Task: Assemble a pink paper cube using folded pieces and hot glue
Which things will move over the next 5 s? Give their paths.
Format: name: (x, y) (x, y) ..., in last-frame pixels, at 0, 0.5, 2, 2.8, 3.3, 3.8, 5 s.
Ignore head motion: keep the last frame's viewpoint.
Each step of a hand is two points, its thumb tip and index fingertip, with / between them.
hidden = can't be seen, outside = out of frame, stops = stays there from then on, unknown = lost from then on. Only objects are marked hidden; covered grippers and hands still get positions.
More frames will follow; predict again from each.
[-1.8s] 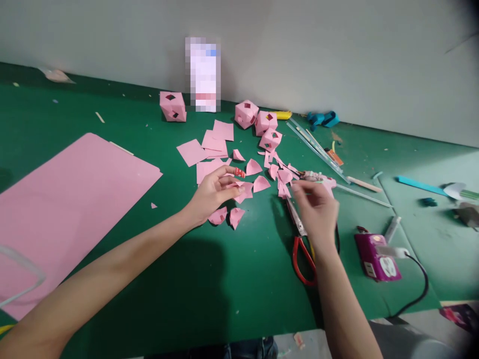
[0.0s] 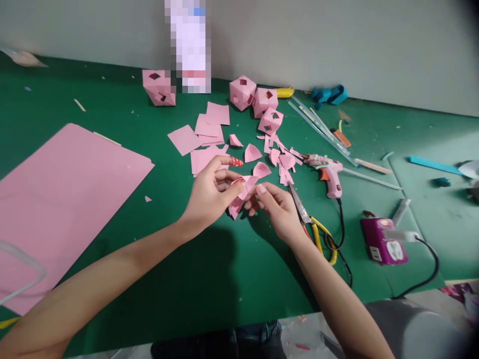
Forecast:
folded pink paper piece: (248, 185) (255, 193) (249, 185) (247, 186) (228, 170) (227, 171) (232, 176)
left hand: (247, 184)/(238, 166) (252, 192)/(243, 175) (249, 185)/(241, 169) (247, 184)/(242, 168) (227, 168)/(212, 150) (227, 171)/(213, 150) (230, 177)/(230, 158)
right hand: (255, 186)/(250, 202) (250, 192)/(259, 209) (250, 188)/(251, 205) (252, 187)/(248, 188) unknown

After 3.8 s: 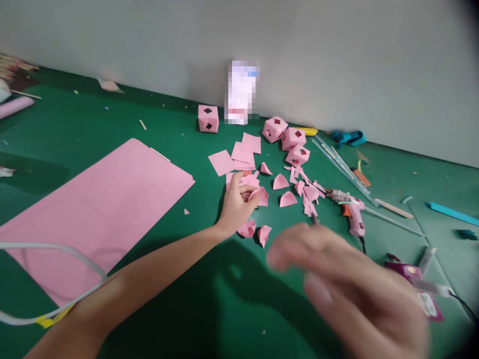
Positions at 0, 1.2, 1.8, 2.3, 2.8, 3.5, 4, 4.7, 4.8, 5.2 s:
pink hot glue gun: (350, 208) (350, 208) (350, 208) (350, 208) (350, 208) (350, 205) (335, 201) (307, 202) stops
left hand: (260, 196)/(249, 176) (262, 202)/(265, 185) (263, 202)/(263, 188) (264, 200)/(261, 186) stops
right hand: (293, 274)/(274, 250) (267, 201)/(265, 206) (268, 202)/(265, 208) (269, 207)/(266, 208) (270, 202)/(266, 207) (338, 209)/(354, 215) (314, 207)/(322, 211) (300, 212)/(306, 213) stops

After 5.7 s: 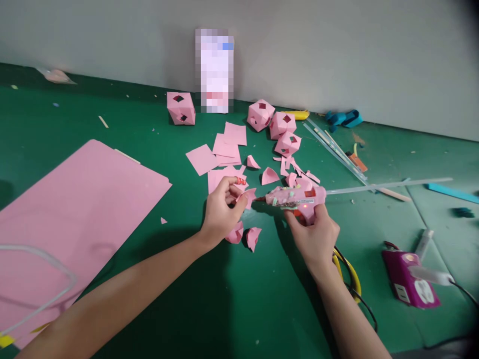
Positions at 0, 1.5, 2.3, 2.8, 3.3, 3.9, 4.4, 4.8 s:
left hand: (248, 195)/(243, 187) (247, 194)/(240, 177) (244, 193)/(236, 180) stops
right hand: (289, 209)/(300, 211) (289, 208)/(300, 205) (283, 208)/(294, 205) (283, 207)/(293, 205) (283, 206)/(294, 201) stops

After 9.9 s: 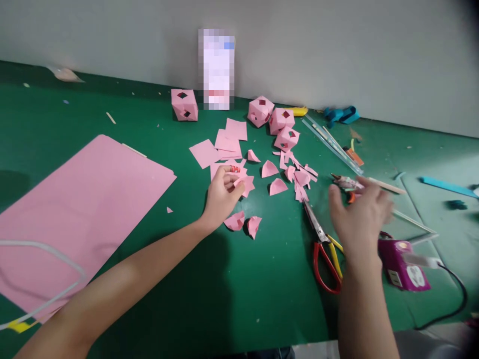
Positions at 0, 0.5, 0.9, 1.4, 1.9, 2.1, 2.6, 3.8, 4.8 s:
left hand: (245, 185)/(238, 173) (244, 182)/(237, 173) (245, 181)/(237, 171) (246, 183)/(237, 171) (249, 188)/(241, 175) (250, 188)/(241, 175) (250, 188)/(242, 176) (249, 184)/(237, 173) (253, 190)/(246, 176)
right hand: (331, 187)/(353, 180) (252, 184)/(250, 187) (252, 185)/(250, 188) (246, 187)/(248, 191) (248, 187)/(254, 196) (248, 188)/(255, 197) (248, 188)/(255, 197) (258, 184)/(260, 188) (251, 188)/(257, 198)

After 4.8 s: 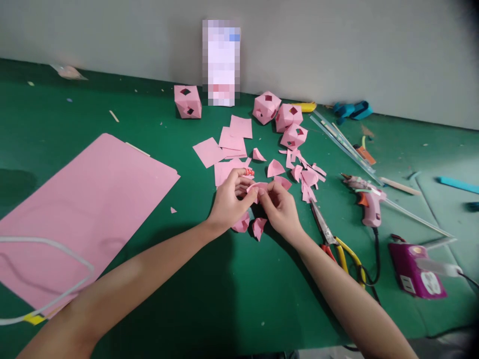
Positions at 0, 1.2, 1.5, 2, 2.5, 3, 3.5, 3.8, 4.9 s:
folded pink paper piece: (257, 189) (263, 182) (255, 182) (255, 179) (254, 179) (254, 179) (254, 179) (261, 186) (261, 186)
left hand: (258, 190)/(251, 176) (255, 181)/(253, 174) (249, 176)/(245, 170) (245, 171)/(243, 187) (250, 172)/(242, 189) (249, 174)/(244, 176) (239, 173)/(236, 168) (246, 175)/(243, 171) (244, 230)/(236, 209)
right hand: (257, 189)/(263, 199) (267, 179)/(268, 190) (265, 180)/(267, 177) (301, 173)/(302, 166) (298, 179)/(294, 175) (287, 185)/(285, 177) (289, 182)/(285, 176) (291, 182)/(287, 176) (292, 186)/(288, 174)

